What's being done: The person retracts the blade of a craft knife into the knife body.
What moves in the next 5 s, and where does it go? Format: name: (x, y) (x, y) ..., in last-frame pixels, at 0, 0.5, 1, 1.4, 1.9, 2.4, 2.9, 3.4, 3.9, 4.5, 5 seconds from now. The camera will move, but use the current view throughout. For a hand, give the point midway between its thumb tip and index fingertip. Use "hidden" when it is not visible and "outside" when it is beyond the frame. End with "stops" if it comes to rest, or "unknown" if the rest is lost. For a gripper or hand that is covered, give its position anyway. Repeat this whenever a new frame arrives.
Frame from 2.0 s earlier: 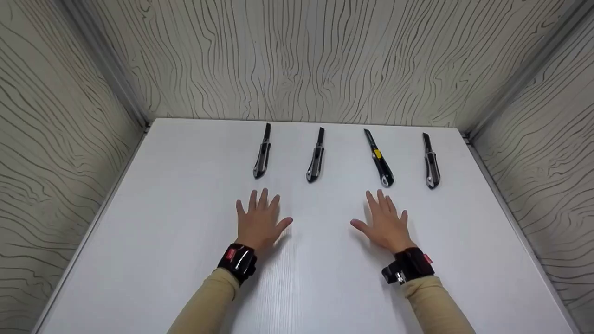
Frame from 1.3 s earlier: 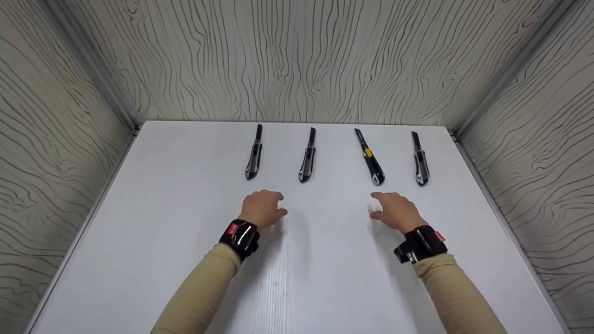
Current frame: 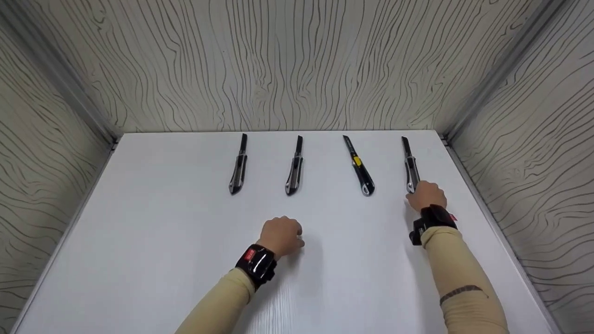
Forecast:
silver and black craft knife: (410, 169) (411, 166) (411, 165) (413, 171) (407, 181) (390, 181) (347, 185) (317, 194) (301, 202) (298, 204) (296, 212)
left hand: (308, 247) (307, 247) (303, 246) (304, 244) (299, 246) (297, 248) (304, 240) (315, 228) (317, 231) (313, 233) (306, 241)
right hand: (420, 205) (415, 195) (414, 193) (420, 200) (414, 211) (401, 214) (364, 219) (337, 227) (323, 234) (313, 239) (317, 217)

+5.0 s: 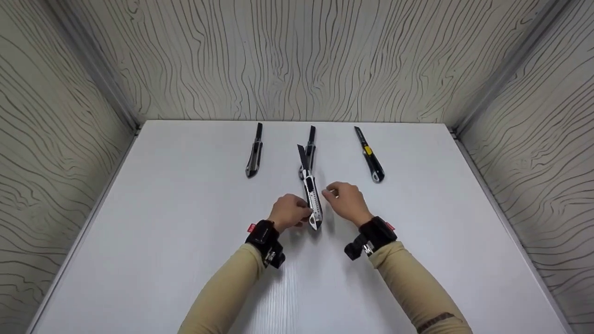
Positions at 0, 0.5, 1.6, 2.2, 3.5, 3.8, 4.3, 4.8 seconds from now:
left hand: (319, 220) (321, 225) (323, 232) (324, 234) (322, 231) (321, 234) stops
right hand: (330, 198) (321, 195) (318, 193) (319, 196) (317, 199) (318, 196) (316, 199) (317, 201)

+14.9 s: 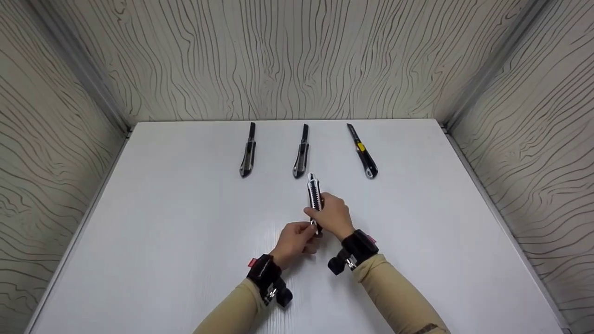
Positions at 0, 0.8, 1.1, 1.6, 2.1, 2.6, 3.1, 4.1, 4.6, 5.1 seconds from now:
silver and black craft knife: (315, 204) (321, 205) (324, 206) (337, 205) (356, 204) (373, 206) (383, 207) stops
left hand: (325, 239) (332, 238) (336, 240) (347, 239) (365, 239) (375, 241) (366, 238) (340, 226) (308, 212) (297, 207)
right hand: (318, 216) (325, 214) (330, 214) (343, 217) (361, 216) (379, 218) (390, 222) (390, 206) (380, 187) (376, 178)

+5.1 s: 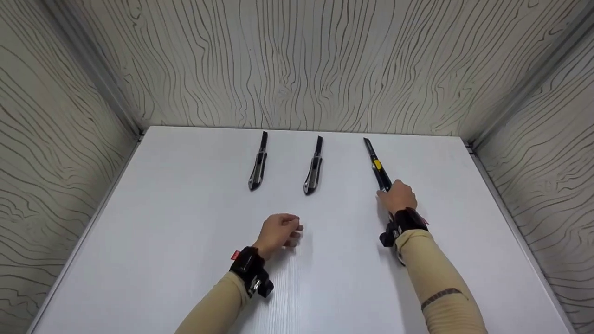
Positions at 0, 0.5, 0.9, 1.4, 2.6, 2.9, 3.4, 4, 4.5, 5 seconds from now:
black craft knife with yellow slider: (380, 170) (379, 169) (378, 170) (372, 168) (325, 199) (320, 203) (318, 205) (322, 214) stops
left hand: (306, 228) (304, 226) (304, 226) (308, 228) (337, 228) (336, 230) (331, 232) (331, 245) (332, 247) (334, 259)
right hand: (392, 200) (390, 197) (391, 198) (385, 195) (343, 229) (338, 233) (335, 235) (334, 213) stops

